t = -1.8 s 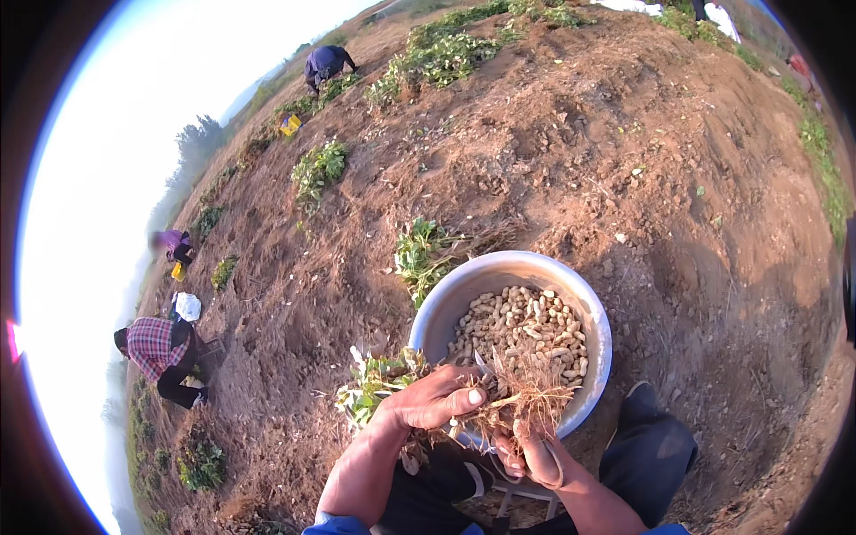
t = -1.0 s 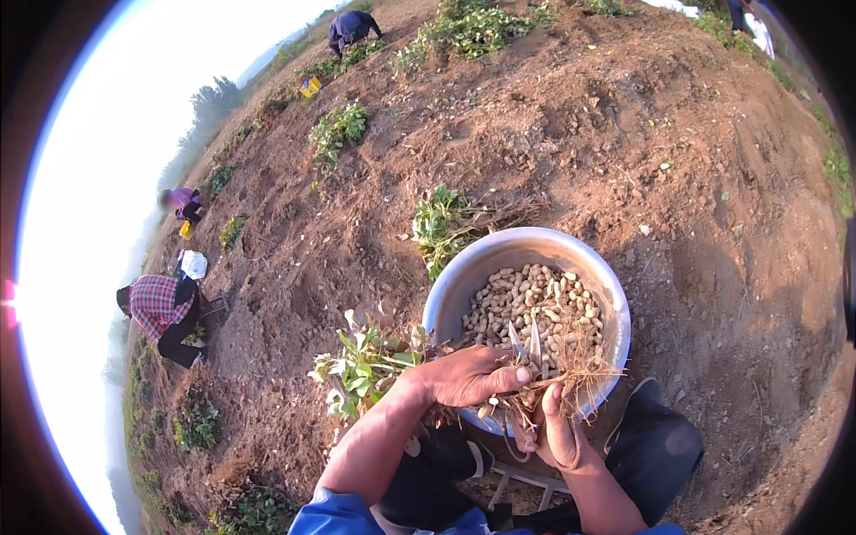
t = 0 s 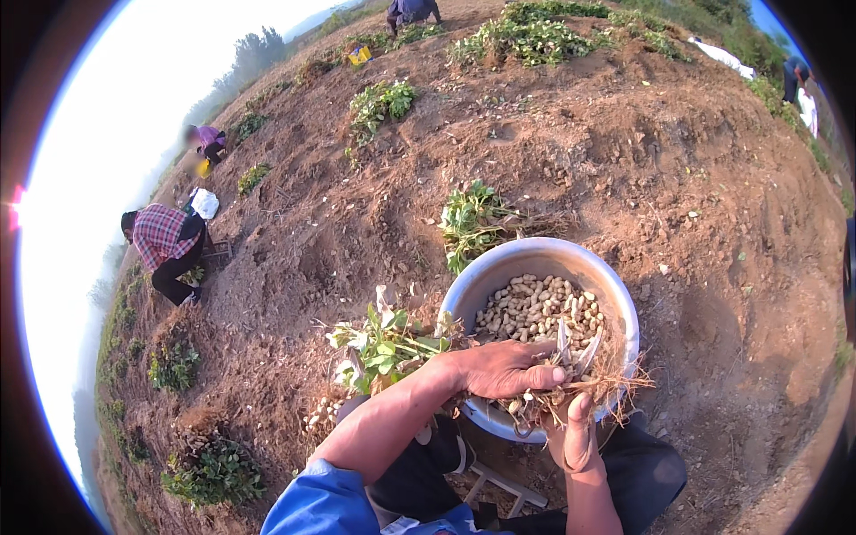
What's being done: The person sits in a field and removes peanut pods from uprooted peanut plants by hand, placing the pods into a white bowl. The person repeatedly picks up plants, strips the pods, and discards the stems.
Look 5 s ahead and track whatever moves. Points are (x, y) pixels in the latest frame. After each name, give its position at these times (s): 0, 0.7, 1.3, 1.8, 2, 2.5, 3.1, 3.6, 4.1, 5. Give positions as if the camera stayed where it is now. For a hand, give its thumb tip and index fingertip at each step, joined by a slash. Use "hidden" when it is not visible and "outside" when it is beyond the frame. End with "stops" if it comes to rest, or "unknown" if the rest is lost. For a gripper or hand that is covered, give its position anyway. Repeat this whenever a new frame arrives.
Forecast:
metal scissors: (571, 380) (538, 369) (538, 376) (530, 389) (534, 396) (542, 384) (539, 380) (542, 378) (555, 376) (559, 374)
uprooted peanut plant with long roots: (495, 366) (475, 359) (463, 359) (447, 342) (458, 345) (491, 357) (491, 358) (503, 351) (494, 337) (511, 353)
left hand: (563, 376)/(554, 345) (525, 354)/(504, 372) (502, 331)/(487, 358) (449, 282)/(473, 331) (467, 285)/(492, 315) (501, 309)/(529, 332) (491, 307)/(532, 329) (516, 295)/(546, 319) (481, 277)/(505, 301) (528, 301)/(552, 322)
right hand: (592, 396)/(554, 361) (539, 376)/(527, 383) (561, 365)/(533, 383) (526, 398)/(510, 406) (506, 407)/(531, 393) (519, 394)/(547, 372) (517, 390)/(542, 369) (525, 392)/(516, 381) (534, 378)/(543, 370) (543, 384)/(566, 356)

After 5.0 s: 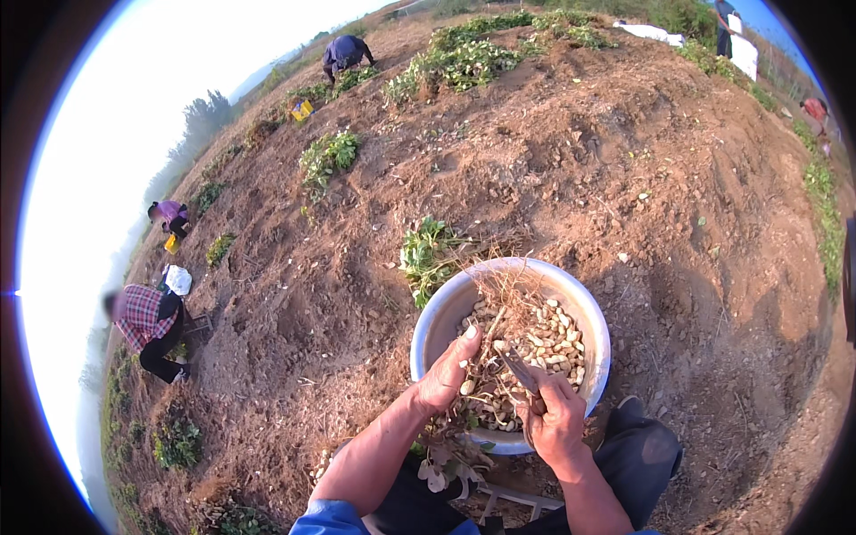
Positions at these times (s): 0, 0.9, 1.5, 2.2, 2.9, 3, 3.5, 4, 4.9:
metal scissors: (527, 384) (524, 389) (548, 376) (510, 398) (509, 384) (508, 384) (508, 391) (542, 378) (688, 397)
uprooted peanut plant with long roots: (473, 374) (470, 374) (446, 343) (463, 341) (474, 349) (473, 348) (478, 353) (448, 343) (334, 273)
left hand: (475, 325)/(509, 337) (474, 318)/(505, 329) (402, 279)/(458, 295) (452, 292)/(469, 283) (461, 296)/(477, 295) (462, 298)/(476, 290) (465, 297)/(485, 299) (408, 280)/(455, 296) (323, 296)/(317, 264)
right hand: (514, 396)/(529, 366) (506, 408)/(514, 384) (554, 375)/(528, 384) (491, 416)/(505, 391) (491, 404)/(512, 379) (492, 404)/(511, 378) (488, 408)/(501, 383) (533, 398)/(518, 381) (685, 396)/(670, 393)

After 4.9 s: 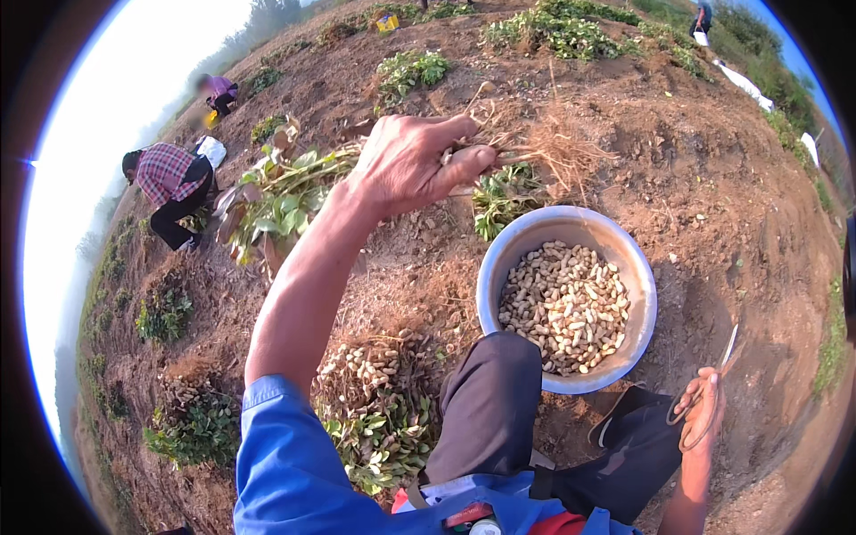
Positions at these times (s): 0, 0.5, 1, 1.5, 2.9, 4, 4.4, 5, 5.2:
metal scissors: (716, 376) (742, 394) (704, 331) hidden (667, 368) (682, 369) stops
uprooted peanut plant with long roots: (395, 171) (480, 147) stops
leafy peanut plant with pods: hidden hidden hidden hidden hidden (400, 392) (403, 372) (425, 368) (429, 366)
left hand: (491, 153)/(471, 128) (390, 302)/(387, 304) (386, 290)/(385, 284) (364, 273)/(365, 265) (472, 301)/(466, 286) (407, 387)/(388, 376) (382, 353)/(378, 343) (440, 354)/(407, 347) (433, 364)/(412, 353)
right hand: (716, 372)/(701, 369) (743, 384)/(741, 374) (703, 344)/(712, 331) (751, 420)/(758, 426) (665, 379)/(682, 363) (675, 377)/(687, 366) (672, 378)/(684, 369) (669, 374)/(681, 363) (673, 373)/(691, 360)

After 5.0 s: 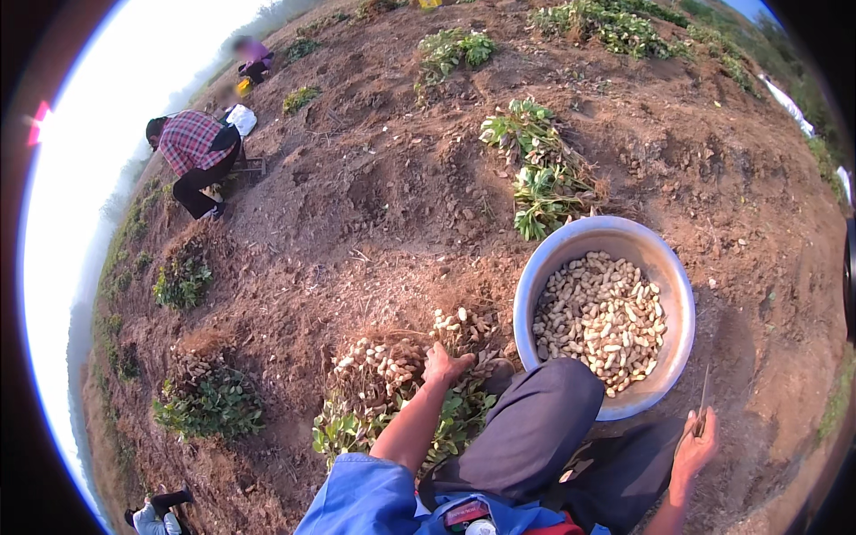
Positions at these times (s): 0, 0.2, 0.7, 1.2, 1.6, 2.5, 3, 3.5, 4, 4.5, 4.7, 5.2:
metal scissors: (702, 408) (707, 410) (698, 398) (713, 388) (676, 326) (608, 333) (640, 359) (639, 355) (644, 359) (623, 353) (636, 344) (638, 346)
leafy peanut plant with pods: (452, 368) (457, 366) (434, 325) (447, 223) (620, 270) (447, 222) (395, 254) (407, 314) (414, 313) (402, 297) (409, 255) (523, 228)
left hand: (470, 356)/(437, 344) (461, 365)/(441, 351) (430, 311)/(418, 297) (473, 218)/(467, 184) (666, 277)/(668, 240) (481, 202)/(468, 190) (418, 246)/(407, 232) (432, 308)/(423, 297) (435, 311)/(425, 302) (438, 301)/(427, 282) (452, 257)/(438, 236) (573, 249)/(569, 213)
right hand: (696, 415)/(709, 406) (700, 415)/(720, 406) (693, 408)/(711, 400) (701, 384)/(702, 367) (653, 319)/(665, 294) (593, 329)/(589, 318) (628, 358)/(624, 350) (624, 355)/(624, 350) (623, 360)/(626, 353) (607, 367)/(620, 348) (617, 365)/(629, 340) (649, 359)/(613, 356)

